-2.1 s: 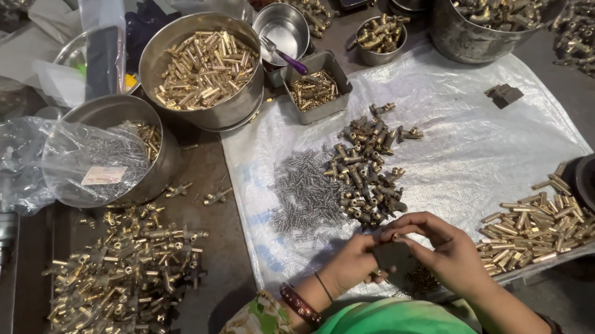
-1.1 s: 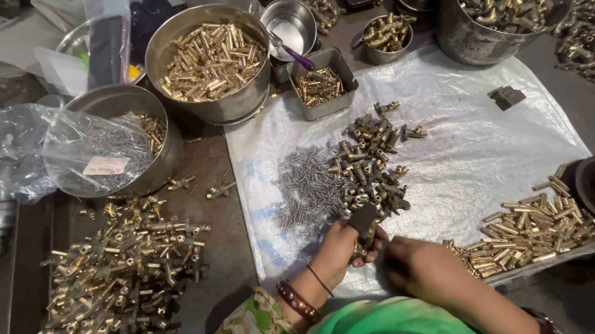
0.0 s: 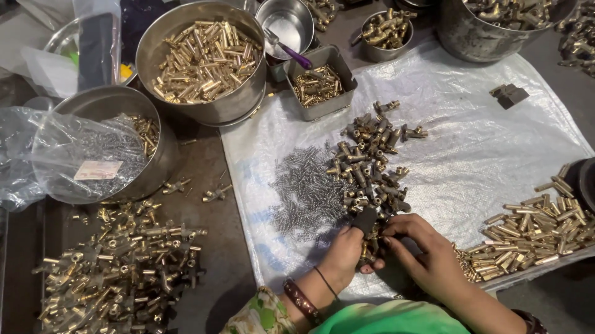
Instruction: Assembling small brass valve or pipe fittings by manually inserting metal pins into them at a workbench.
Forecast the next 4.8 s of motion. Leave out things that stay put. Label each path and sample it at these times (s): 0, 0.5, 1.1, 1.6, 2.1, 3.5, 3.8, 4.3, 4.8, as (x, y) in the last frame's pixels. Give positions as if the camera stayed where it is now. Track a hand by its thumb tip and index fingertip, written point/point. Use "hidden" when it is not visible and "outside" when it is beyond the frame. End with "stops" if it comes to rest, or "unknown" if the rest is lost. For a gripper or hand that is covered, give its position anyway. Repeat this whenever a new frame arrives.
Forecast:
flat dark metal tool: (365, 220) (372, 230) (375, 247) (382, 256) (389, 265) (388, 260) (392, 263) (388, 261) (379, 240)
brass valve fitting: (372, 241) (369, 254) (366, 268) hidden hidden hidden hidden hidden hidden
brass valve fitting: (400, 206) (400, 206) (403, 207) (374, 240) (380, 255) (383, 246) (387, 250) (384, 249) (370, 259)
long brass pin: hidden hidden hidden hidden hidden (400, 234) (393, 241) (391, 242) hidden
left hand: (365, 220)/(381, 233) (373, 229)/(383, 238) (378, 248)/(388, 250) (387, 251)/(391, 248) (386, 266)/(394, 255) (385, 261)/(397, 249) (386, 267)/(396, 255) (387, 263)/(396, 254) (387, 238)/(394, 255)
right hand: (391, 243)/(390, 234) (389, 250)/(390, 241) (410, 220)/(407, 202) (430, 291)/(418, 273) (403, 255)/(397, 238) (412, 238)/(405, 226) (406, 241)/(399, 233) (403, 242)/(395, 233) (413, 241)/(411, 207)

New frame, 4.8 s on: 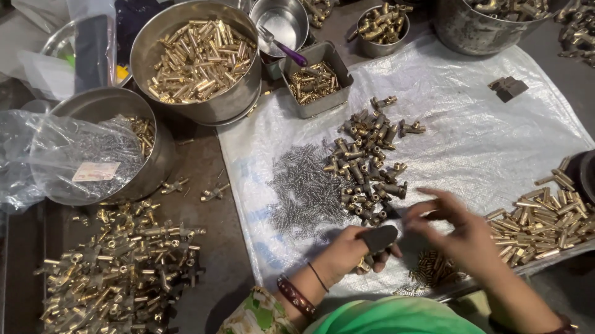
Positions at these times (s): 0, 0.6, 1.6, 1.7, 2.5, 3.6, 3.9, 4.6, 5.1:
flat dark metal tool: (379, 238) (364, 217) (370, 227) (370, 227) (139, 244) (339, 237) (335, 229) (328, 228) (369, 262)
brass valve fitting: (371, 257) (369, 239) (369, 250) (368, 251) hidden hidden hidden hidden hidden
brass valve fitting: hidden hidden hidden hidden (401, 216) (335, 224) (330, 217) (322, 216) (367, 249)
left hand: (387, 236)/(395, 252) (371, 217)/(384, 243) (370, 227)/(383, 239) (370, 228)/(382, 240) (150, 259)/(122, 242) (338, 239)/(346, 220) (338, 235)/(346, 218) (326, 233)/(336, 218) (362, 264)/(371, 248)
right hand: (414, 238)/(411, 204) (431, 266)/(421, 248) (389, 246)/(386, 238) (388, 247)/(387, 239) (409, 222)/(410, 210) (370, 234)/(364, 218) (373, 252)/(363, 236) (397, 295)/(385, 285) (387, 252)/(384, 239)

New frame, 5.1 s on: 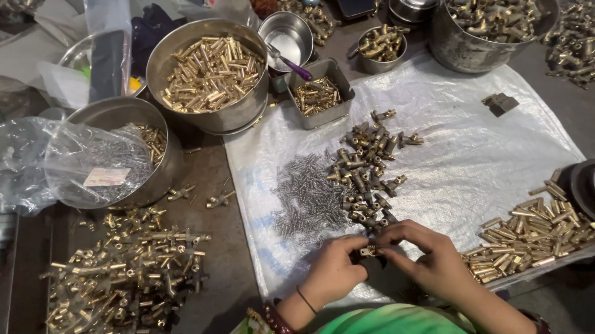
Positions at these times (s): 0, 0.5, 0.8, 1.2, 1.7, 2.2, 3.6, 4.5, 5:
flat dark metal tool: (370, 264) (370, 270) (371, 272) (379, 258) (396, 261) (391, 260) (366, 224) (374, 242) (381, 262)
brass valve fitting: (368, 251) (370, 257) (366, 260) (380, 245) (392, 247) (391, 246) (371, 243) hidden hidden
brass valve fitting: hidden hidden hidden hidden hidden hidden hidden (390, 218) (378, 246)
left hand: (363, 266)/(372, 251) (362, 272)/(369, 250) (364, 274)/(372, 253) (374, 267)/(394, 244) (392, 264)/(402, 251) (384, 265)/(396, 251) (364, 228)/(376, 237) (379, 241)/(380, 260) (378, 263)/(386, 248)
right hand: (388, 254)/(385, 241) (394, 265)/(387, 253) (393, 269)/(382, 257) (487, 224)/(489, 210) (409, 234)/(402, 223) (413, 234)/(404, 225) (387, 251)/(388, 241) (398, 234)/(391, 215) (440, 220)/(444, 208)

